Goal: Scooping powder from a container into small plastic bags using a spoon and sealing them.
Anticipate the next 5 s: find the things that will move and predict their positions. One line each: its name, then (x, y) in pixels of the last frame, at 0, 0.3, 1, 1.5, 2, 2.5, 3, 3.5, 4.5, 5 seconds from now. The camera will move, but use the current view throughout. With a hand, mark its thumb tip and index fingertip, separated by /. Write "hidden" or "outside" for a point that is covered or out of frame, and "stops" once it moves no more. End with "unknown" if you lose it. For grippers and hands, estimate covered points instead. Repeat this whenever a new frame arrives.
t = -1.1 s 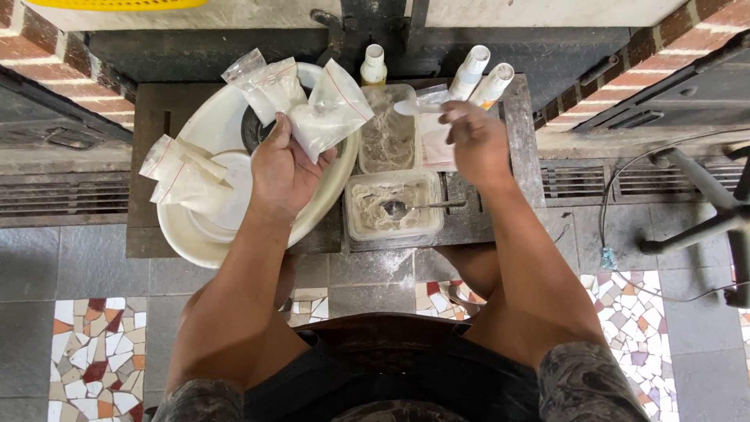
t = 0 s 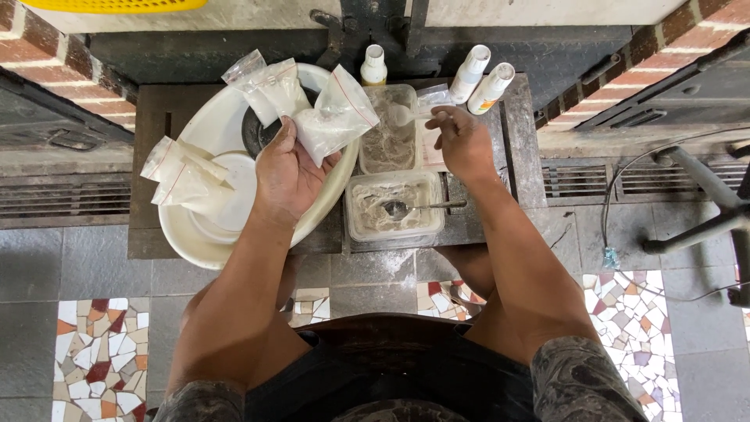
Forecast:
small zip bag of white powder: (335, 116) (336, 116) (346, 123) (357, 131) (336, 118) (333, 117) (335, 117) (338, 122) (359, 136) (353, 132)
white plastic spoon: (417, 116) (428, 107) (441, 103) (401, 124) (443, 92) (411, 130) (411, 129) (435, 108) (400, 131) (423, 112)
left hand: (282, 119)/(311, 115) (283, 119)/(312, 115) (298, 122)/(318, 115) (303, 124)/(327, 125) (284, 120)/(315, 116) (280, 118)/(311, 115) (282, 119)/(311, 115) (285, 120)/(313, 118) (308, 126)/(328, 130) (300, 125)/(326, 125)
right hand: (444, 116)/(432, 112) (471, 100)/(452, 102) (513, 88)/(487, 99) (457, 124)/(438, 136) (505, 98)/(479, 100) (435, 133)/(422, 129) (437, 134)/(423, 128) (484, 101)/(465, 102) (446, 125)/(427, 129) (480, 112)/(457, 114)

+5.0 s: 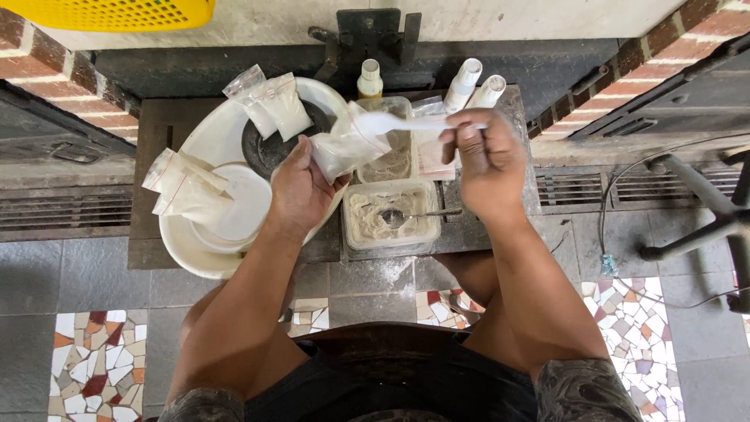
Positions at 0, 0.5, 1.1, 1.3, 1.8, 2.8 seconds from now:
small zip bag of white powder: (349, 143) (328, 133) (328, 133) (328, 132) (330, 133) (348, 141)
white plastic spoon: (415, 123) (409, 146) (414, 132) (410, 136) (418, 124) (408, 125)
left hand: (298, 137)/(323, 136) (281, 131)/(309, 128) (281, 130)/(307, 126) (281, 131)/(307, 127) (282, 133)/(309, 130) (300, 135)/(322, 133)
right hand: (470, 123)/(448, 125) (435, 143)/(424, 139) (436, 138)/(426, 129) (433, 141)/(421, 132) (452, 123)/(436, 121) (461, 131)/(443, 131)

